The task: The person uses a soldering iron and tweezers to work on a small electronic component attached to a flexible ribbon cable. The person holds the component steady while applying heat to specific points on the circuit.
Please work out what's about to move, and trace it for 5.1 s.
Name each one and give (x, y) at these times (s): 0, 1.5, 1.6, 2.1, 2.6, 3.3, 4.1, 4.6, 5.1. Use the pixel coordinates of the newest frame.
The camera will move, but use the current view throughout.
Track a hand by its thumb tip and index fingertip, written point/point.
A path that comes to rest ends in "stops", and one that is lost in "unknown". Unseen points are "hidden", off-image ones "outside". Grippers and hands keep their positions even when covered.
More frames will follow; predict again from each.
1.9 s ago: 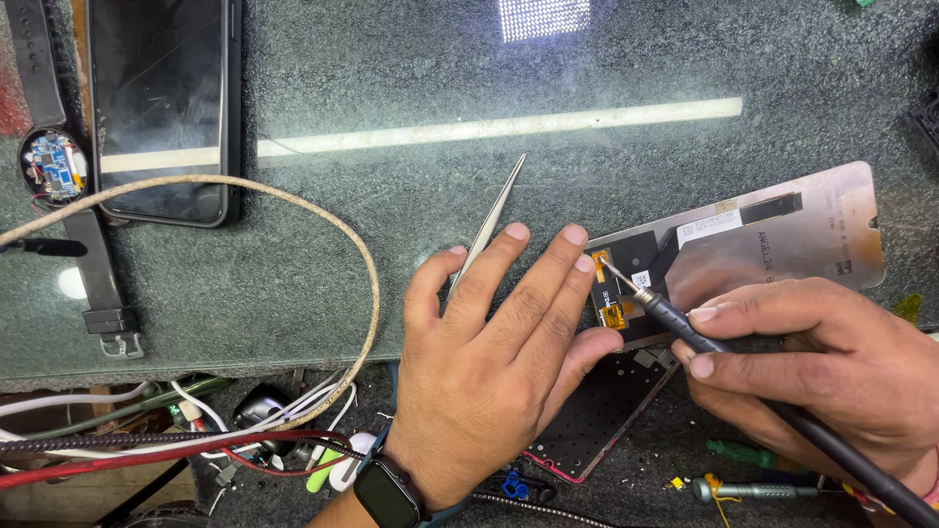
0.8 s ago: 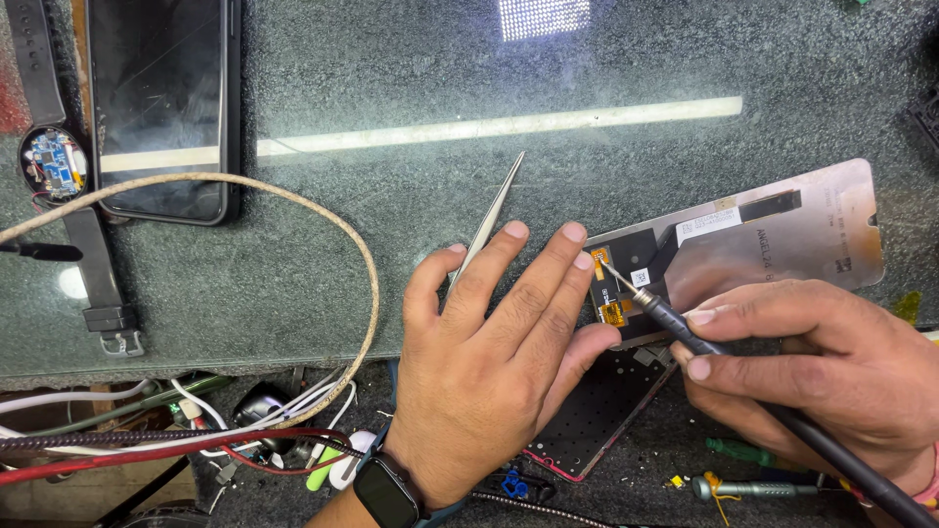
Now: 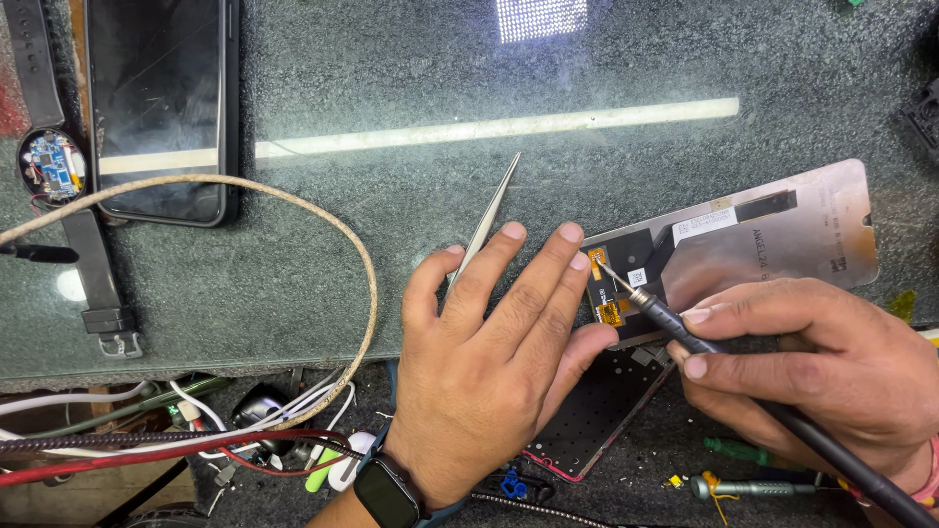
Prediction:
black-handled soldering iron: (714, 358) (720, 356) (719, 356) (719, 354) (719, 354) (728, 353) (721, 353) (743, 363) (732, 356)
right hand: (682, 380)/(691, 359) (683, 363)/(679, 343) (684, 363)/(682, 342) (685, 366)/(694, 349) (685, 362)/(694, 346) (684, 356)/(699, 339) (679, 363)/(699, 344) (699, 382)/(728, 369) (691, 360)/(719, 347)

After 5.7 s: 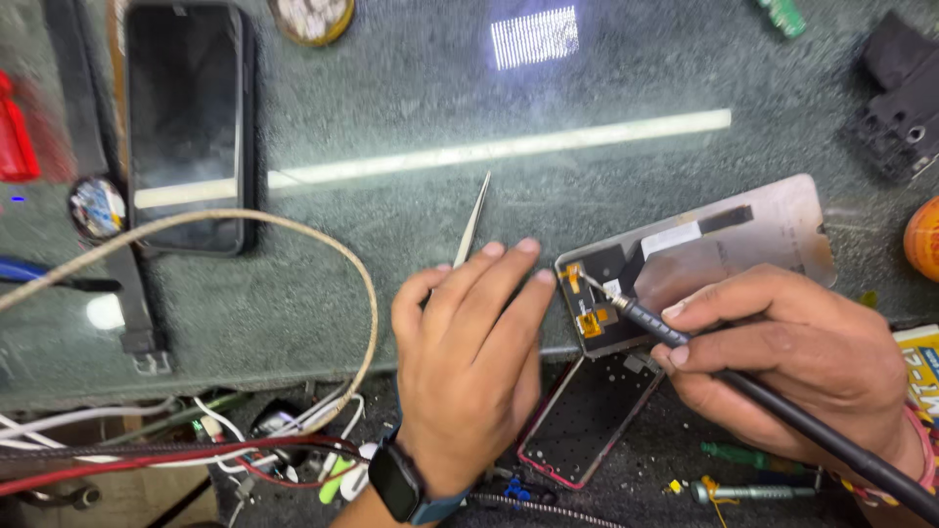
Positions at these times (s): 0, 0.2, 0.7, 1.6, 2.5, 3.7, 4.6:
black-handled soldering iron: (687, 348) (682, 345) (695, 343) (705, 342) (705, 324) (682, 354) (670, 357)
metal tweezers: (464, 246) (439, 264) (454, 318) (422, 475) (535, 395) stops
left hand: (534, 315)/(543, 280) (470, 308)/(457, 265) (452, 335)/(439, 311) (478, 457)/(507, 377) (556, 394)/(548, 371) (554, 387)/(553, 359) (553, 380)/(551, 354)
right hand: (668, 367)/(682, 347) (666, 366)/(680, 345) (669, 358)/(681, 347) (671, 351)/(693, 339) (671, 338)/(691, 321) (657, 362)/(678, 350) (646, 367)/(662, 353)

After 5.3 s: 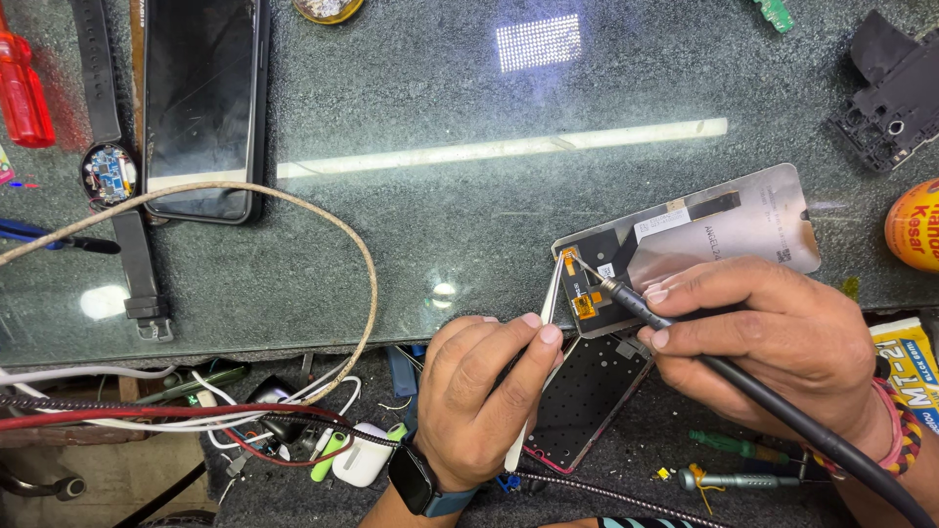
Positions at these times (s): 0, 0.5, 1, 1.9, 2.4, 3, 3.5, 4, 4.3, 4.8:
metal tweezers: (537, 362) (536, 362) (536, 361) (539, 361) (538, 358) (531, 359) (531, 361) (531, 372) (519, 370) (523, 368)
left hand: (557, 359)/(556, 330) (557, 358)/(556, 330) (558, 357)/(553, 329) (561, 357)/(558, 332) (559, 353)/(556, 330) (555, 353)/(551, 328) (556, 357)/(550, 329) (559, 364)/(549, 348) (547, 364)/(534, 342) (553, 360)/(541, 337)

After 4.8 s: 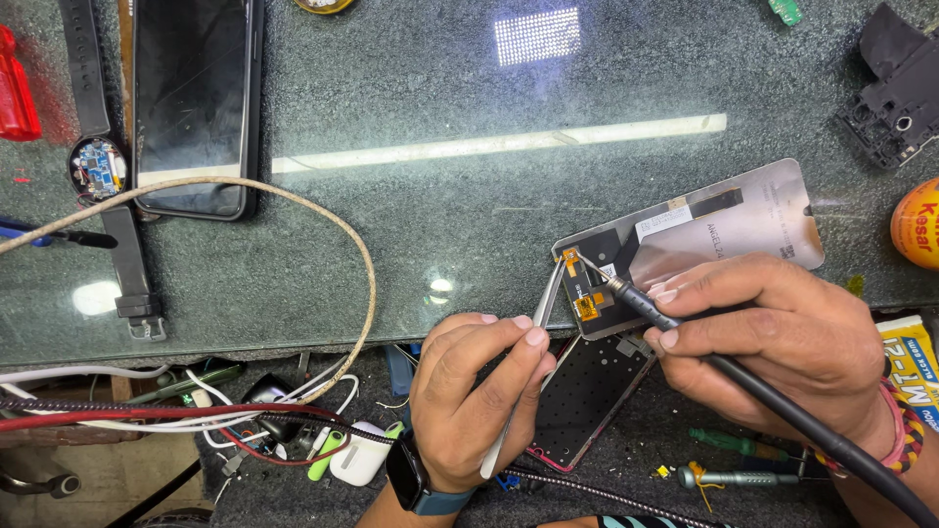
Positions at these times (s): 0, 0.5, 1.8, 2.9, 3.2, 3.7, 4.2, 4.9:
right hand: (654, 346)/(677, 328) (652, 343)/(673, 327) (657, 348)/(681, 331) (656, 350)/(681, 333) (650, 353)/(669, 343) (639, 353)/(660, 344) (642, 347)/(668, 335) (643, 346)/(669, 331)

